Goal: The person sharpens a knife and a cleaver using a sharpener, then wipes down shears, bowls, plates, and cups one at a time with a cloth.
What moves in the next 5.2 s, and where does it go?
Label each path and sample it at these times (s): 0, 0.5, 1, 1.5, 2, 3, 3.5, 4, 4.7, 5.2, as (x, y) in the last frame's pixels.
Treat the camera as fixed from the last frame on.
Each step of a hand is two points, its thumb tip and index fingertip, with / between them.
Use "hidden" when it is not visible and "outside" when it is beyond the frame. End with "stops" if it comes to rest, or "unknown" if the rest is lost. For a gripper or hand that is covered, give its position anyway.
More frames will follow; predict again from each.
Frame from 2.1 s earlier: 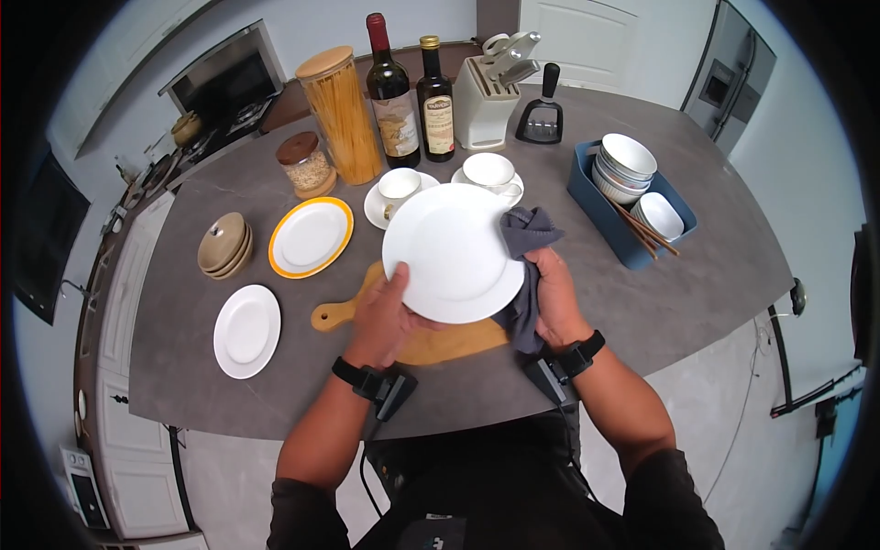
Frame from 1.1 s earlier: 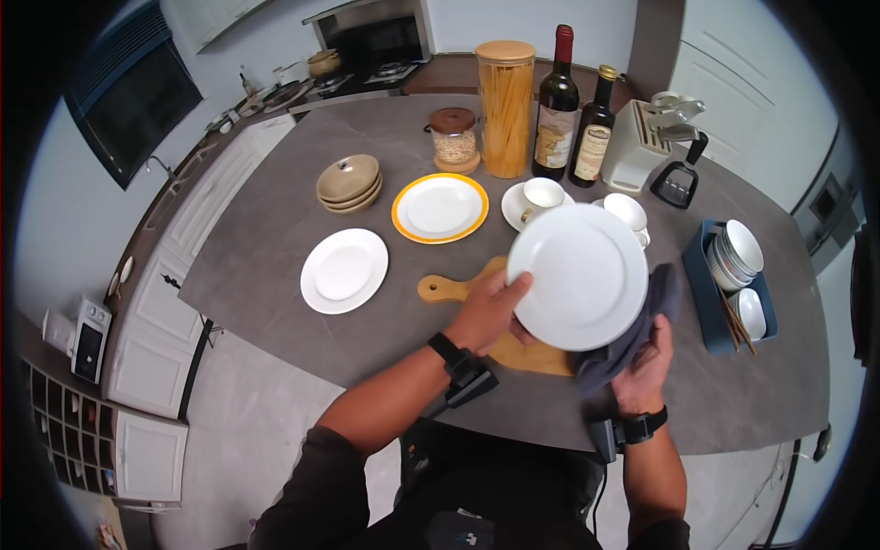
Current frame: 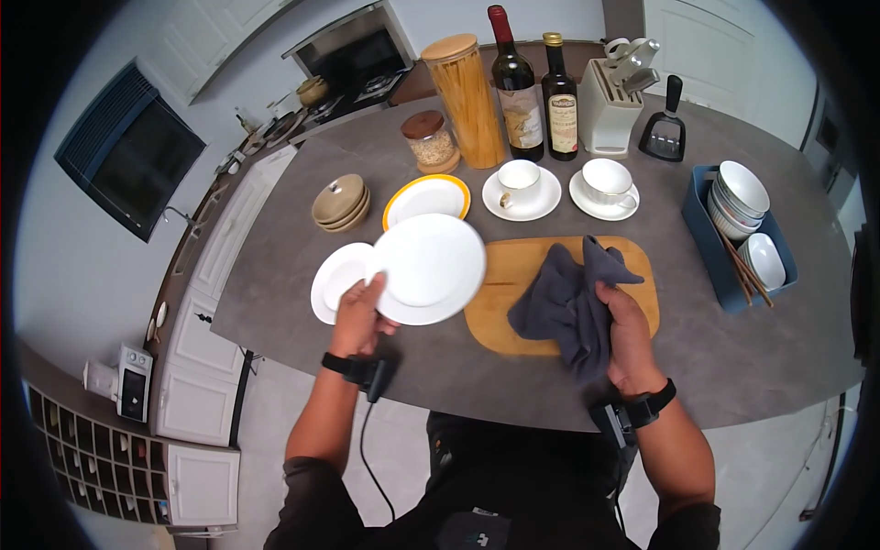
white plate: (426, 268) (338, 282) stops
yellow-rimmed plate: (426, 202) (426, 202) (426, 202) (426, 202) (427, 206) (544, 272) (572, 283) (557, 291) (552, 285) (544, 283)
dark gray cloth: (571, 302) (568, 302) (569, 303) (565, 304) (571, 302) (642, 279) (614, 269) (548, 266) (598, 291) (583, 270)
left hand: (382, 273)/(393, 283) (309, 295)/(320, 308) (326, 297)/(319, 323) (384, 253)/(391, 270) (417, 225)/(433, 240) (507, 294)/(519, 270) (547, 311)/(560, 276) (534, 316)/(554, 287) (527, 311)/(542, 276) (524, 308)/(542, 277)
right hand: (604, 281)/(578, 275) (602, 281)/(580, 275) (599, 282)/(578, 271) (596, 283)/(575, 275) (598, 282)/(577, 270) (671, 262)/(651, 256) (622, 295)/(633, 283) (541, 290)/(538, 272) (593, 334)/(591, 311) (584, 287)/(582, 265)

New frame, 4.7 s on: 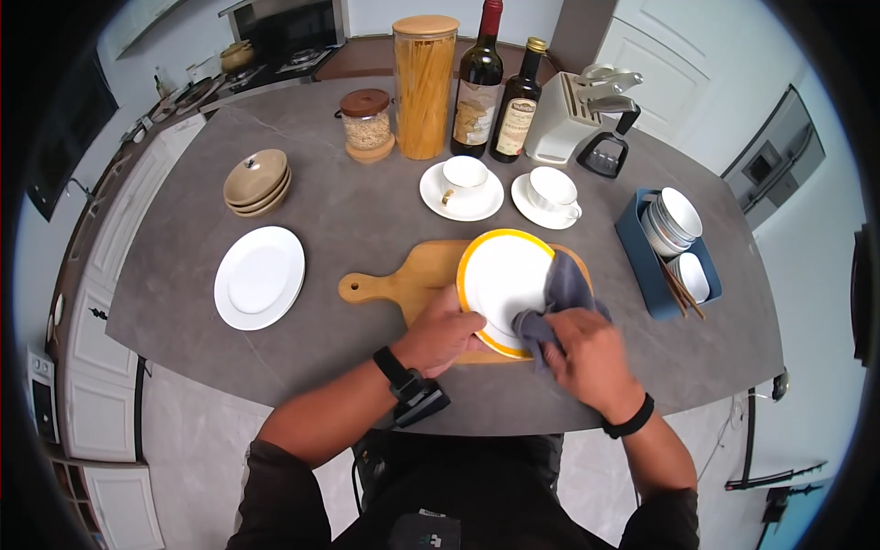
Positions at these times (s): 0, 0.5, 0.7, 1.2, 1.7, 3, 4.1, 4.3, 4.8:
yellow-rimmed plate: (513, 294) (507, 293) (509, 293) (513, 295) (525, 298) (514, 259) (485, 242) (537, 277) (509, 253)
dark gray cloth: (561, 302) (543, 280) (517, 270) (562, 304) (538, 245) (590, 287) (559, 283) (603, 269) (515, 352)
left hand: (486, 320)/(497, 283) (485, 318)/(499, 285) (485, 323)/(502, 288) (485, 322)/(503, 287) (492, 327)/(511, 291) (465, 273)/(478, 259) (427, 240)/(427, 258) (482, 264)/(483, 281) (447, 246)/(449, 262)
right hand: (554, 344)/(554, 322) (543, 298)/(543, 276) (502, 288)/(500, 266) (546, 361)/(537, 334) (521, 258)/(524, 250) (602, 263)/(584, 240) (567, 283)/(548, 264) (588, 277)/(563, 253) (534, 295)/(513, 280)

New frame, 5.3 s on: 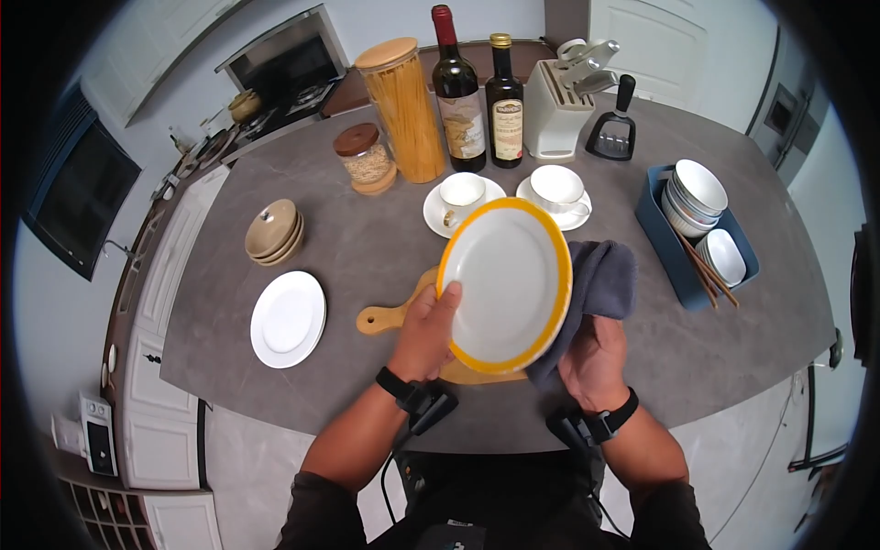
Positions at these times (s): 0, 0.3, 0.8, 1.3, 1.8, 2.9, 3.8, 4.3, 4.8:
white plate: (289, 319) (289, 319) (289, 319) (289, 319) (289, 319) (289, 319) (291, 313) (284, 300) (345, 232)
white plate: hidden hidden hidden hidden hidden hidden hidden (295, 307) (353, 243)
yellow-rimmed plate: (503, 285) (528, 301) (491, 273) (297, 314) (289, 320) (362, 243) stops
dark gray cloth: (595, 289) (599, 294) (552, 331) (525, 320) (523, 323) stops
left hand: (454, 280)/(462, 295) (478, 294)/(492, 305) (428, 275)/(439, 284) (260, 323)/(272, 332) (257, 331)/(267, 338) (337, 271)/(342, 279) (270, 334)/(270, 346) (262, 328)/(269, 325) (321, 254)/(324, 256)
right hand: (593, 292)/(574, 262) (550, 314)/(535, 291) (569, 297)/(549, 296) (567, 295)/(535, 280) stops

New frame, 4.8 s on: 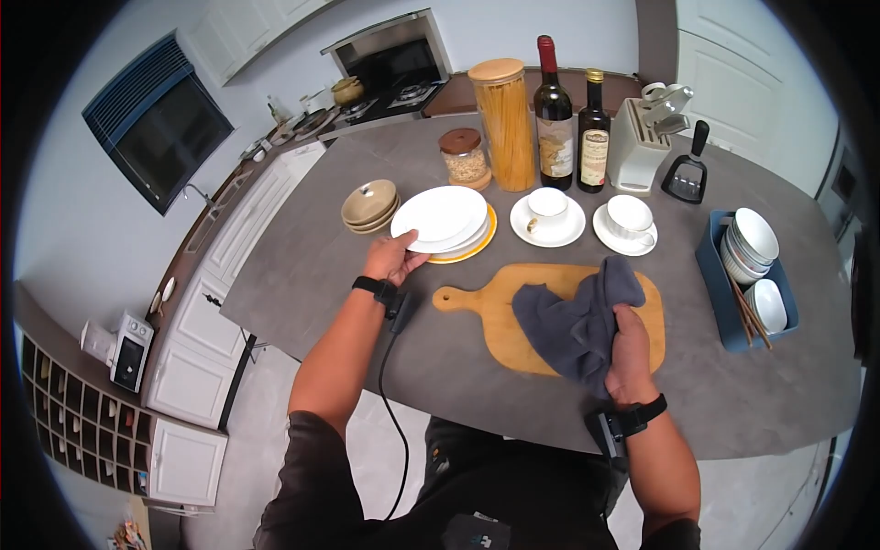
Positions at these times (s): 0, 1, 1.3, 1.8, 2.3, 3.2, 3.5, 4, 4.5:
dark gray cloth: (577, 324) (577, 322) (577, 322) (583, 318) (581, 317) (590, 294) (608, 314) (591, 362) (589, 367)
white teacup: (547, 210) (547, 210) (547, 210) (547, 210) (547, 208) (592, 295) (579, 309) (588, 318) (585, 322)
left hand: (415, 231)/(416, 234) (421, 231)/(416, 252) (455, 224)/(444, 235) (530, 226)/(526, 234) (545, 228)/(541, 237) (586, 334)/(576, 308) (578, 290)/(582, 304) (588, 340)/(589, 282) (583, 340)/(590, 287)
right hand: (617, 302)/(595, 290) (615, 302)/(592, 290) (612, 302)/(592, 290) (623, 297)/(603, 288) (623, 297)/(604, 289) (595, 294)/(596, 274) (590, 305)/(593, 288) (576, 307)/(584, 290) (580, 310)/(585, 300)

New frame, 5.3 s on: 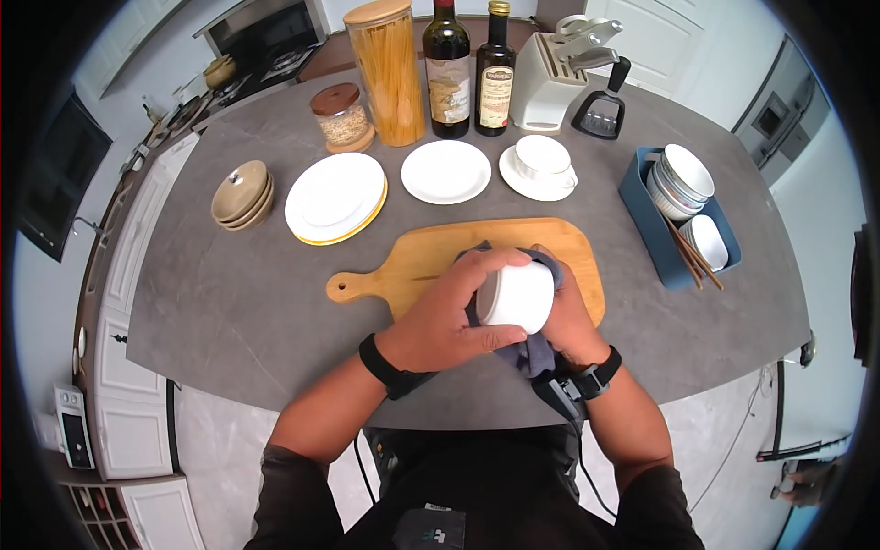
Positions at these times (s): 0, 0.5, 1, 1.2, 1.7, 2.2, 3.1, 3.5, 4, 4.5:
dark gray cloth: (533, 348) (522, 284) (542, 299) (532, 338) (541, 277) (533, 307) (534, 313) (529, 315) (526, 313) (521, 312)
white teacup: (517, 296) (498, 302) (508, 289) (509, 284) (471, 259) (494, 271) (502, 282) (500, 275) (496, 274) (492, 274)
left hand: (516, 334)/(522, 258) (496, 276)/(515, 285) (518, 317)/(509, 247) (515, 331)/(504, 246) (460, 245)/(477, 223) (501, 317)/(496, 245) (517, 324)/(507, 250) (512, 304)/(498, 241) (515, 312)/(497, 231) (512, 314)/(497, 236)
right hand: (508, 283)/(516, 275) (524, 297)/(514, 261) (516, 285)/(518, 257) (511, 282)/(504, 265) (545, 265)/(551, 231) (546, 267)/(515, 253) (541, 276)/(522, 267) (532, 286)/(516, 276) (523, 306)/(507, 291) (513, 311)/(506, 298)

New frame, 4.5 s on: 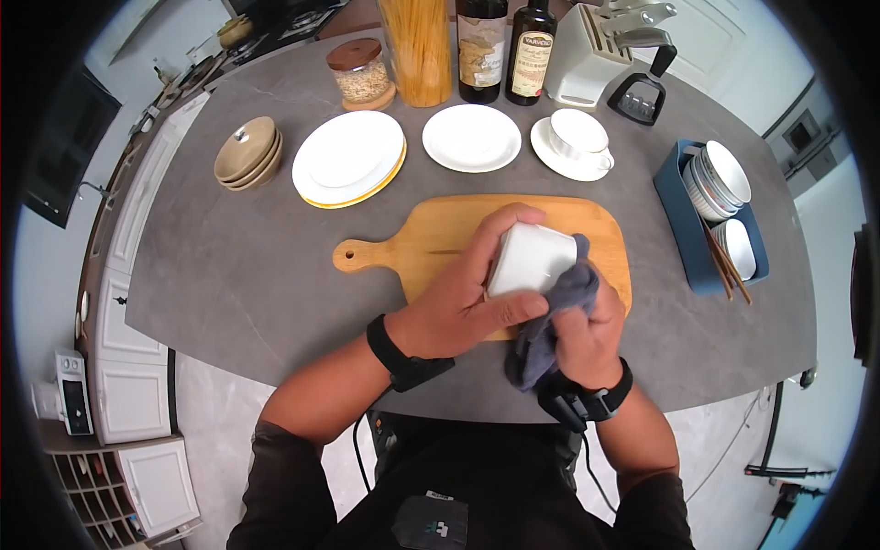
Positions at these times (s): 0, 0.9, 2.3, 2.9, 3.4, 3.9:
dark gray cloth: (555, 308) (573, 285) (573, 271) (558, 279) (541, 284) (540, 285)
white teacup: (532, 264) (515, 242) (534, 282) (530, 276) (522, 285) hidden
left hand: (548, 311)/(536, 216) (538, 275)/(510, 218) (542, 324)/(530, 230) (533, 319)/(527, 230) (530, 314)/(526, 236) (528, 319)/(528, 240)
right hand: (548, 306)/(539, 290) (615, 247)/(604, 237) (586, 246)/(557, 243) (549, 257)/(540, 240) (525, 285)/(532, 233) (523, 284)/(531, 243)

